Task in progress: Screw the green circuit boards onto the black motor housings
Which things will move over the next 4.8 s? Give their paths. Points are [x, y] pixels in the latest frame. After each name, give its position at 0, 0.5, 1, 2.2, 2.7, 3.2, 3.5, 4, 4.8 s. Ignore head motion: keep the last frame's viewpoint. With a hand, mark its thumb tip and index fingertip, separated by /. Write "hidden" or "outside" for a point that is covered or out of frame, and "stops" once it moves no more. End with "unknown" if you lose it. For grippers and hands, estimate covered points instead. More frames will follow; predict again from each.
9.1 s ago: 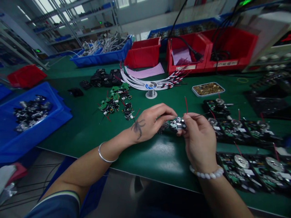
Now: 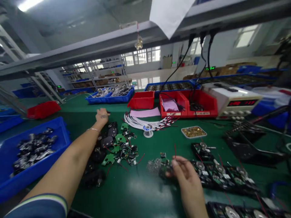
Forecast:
green circuit board with red and black wires: [166, 167] [166, 169] [163, 176] [167, 167] [164, 142] [189, 150] stops
black motor housing with silver disc: [106, 114] [156, 152] [158, 161] [169, 161] [165, 140] [189, 148] stops
black motor housing with silver disc: hidden [91, 150] [91, 150] [91, 150] [91, 150] [91, 150] [91, 155] [89, 164] [91, 149]
left hand: [111, 111]/[108, 108] [156, 146]/[157, 143] [162, 160]/[161, 151] [164, 174]/[164, 164] [170, 152]/[162, 145] [181, 157]/[178, 145] [114, 150]/[111, 148] [85, 156]/[86, 152] [98, 156]/[104, 152]
right hand: [171, 158]/[172, 158] [173, 162]/[172, 159] [166, 162]/[167, 160] [172, 161]/[167, 160] [169, 169]/[173, 155] [171, 175]/[166, 172] [168, 174]/[163, 171] [163, 172]/[159, 169] [163, 169]/[161, 166]

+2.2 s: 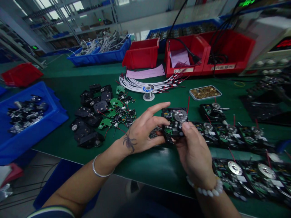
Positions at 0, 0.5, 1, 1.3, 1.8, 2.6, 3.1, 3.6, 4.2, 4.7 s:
green circuit board with red and black wires: [172, 128] [170, 102] [198, 112] stops
black motor housing with silver disc: [175, 122] [173, 100] [199, 110] stops
black motor housing with silver disc: [84, 112] [84, 112] [84, 112] [84, 118] [86, 127] [86, 113] stops
green circuit board with red and black wires: hidden hidden hidden hidden hidden [96, 118] [169, 122] [169, 126] [158, 140] [169, 133]
left hand: [168, 135]/[170, 124] [178, 112]/[168, 105] [190, 118]/[187, 106] [108, 113]/[104, 110] [76, 119]/[79, 116] [93, 120]/[99, 116] [164, 114]/[173, 115] [170, 135]/[168, 128] [154, 108]/[152, 113] [151, 123]/[150, 125]
right hand: [182, 121]/[173, 120] [177, 129]/[183, 114] [179, 135]/[173, 133] [174, 135]/[169, 132] [168, 132]/[164, 130] [168, 130]/[165, 127] [177, 120]/[175, 118] [173, 121]/[173, 119] [164, 130]/[162, 131] [174, 124]/[171, 126]

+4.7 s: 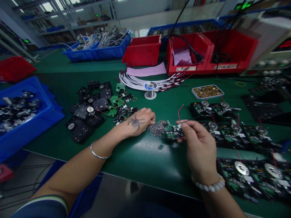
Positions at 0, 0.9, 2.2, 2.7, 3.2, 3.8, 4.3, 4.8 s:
green circuit board with red and black wires: [174, 133] [171, 133] [174, 130] [174, 134] [179, 126] stops
left hand: [153, 121]/[152, 124] [173, 125]/[173, 126] [157, 114]/[159, 115] [174, 127]/[175, 128] [152, 124]/[155, 116] [153, 123]/[155, 126] [150, 123]/[149, 125] [150, 125]/[148, 128]
right hand: [180, 122]/[177, 125] [179, 122]/[175, 127] [182, 119]/[177, 123] [179, 119]/[176, 127] [187, 116]/[182, 122] stops

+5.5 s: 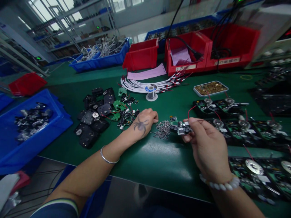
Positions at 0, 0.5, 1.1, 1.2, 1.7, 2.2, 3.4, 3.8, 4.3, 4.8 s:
green circuit board with red and black wires: [180, 127] [182, 130] [180, 131] [180, 132] [182, 127] [180, 128] [178, 131] [180, 126] [182, 124] [190, 131]
black motor housing with silver disc: [105, 110] [105, 110] [105, 110] [105, 110] [105, 110] [105, 110] [105, 110] [104, 106] [103, 102] [173, 111]
left hand: [157, 119]/[157, 122] [178, 134]/[181, 133] [176, 129]/[182, 126] [177, 130]/[182, 127] [167, 122]/[167, 119] [161, 118]/[161, 119] [171, 128]/[173, 126] [132, 104]/[129, 98] [107, 105]/[100, 98] [160, 115]/[175, 112]
right hand: [189, 117]/[185, 121] [185, 118]/[183, 125] [186, 118]/[183, 124] [186, 118]/[183, 124] [188, 117]/[186, 122] [188, 118]/[184, 121] [186, 119]/[183, 122] [186, 116]/[185, 122] [194, 117]/[187, 121] [207, 117]/[191, 120]

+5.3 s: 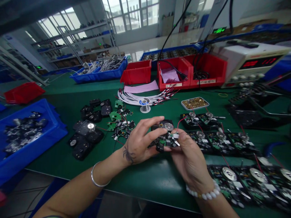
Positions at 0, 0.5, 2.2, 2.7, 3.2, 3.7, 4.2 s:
green circuit board with red and black wires: [168, 140] [154, 124] [154, 127] [160, 133] [168, 142] stops
black motor housing with silver disc: [163, 131] [154, 134] [160, 140] [167, 142] [176, 145] [163, 144] [165, 141]
left hand: [168, 150]/[168, 131] [156, 129]/[153, 120] unknown
right hand: [182, 130]/[174, 131] [160, 142]/[160, 122] [146, 133]/[151, 126] unknown

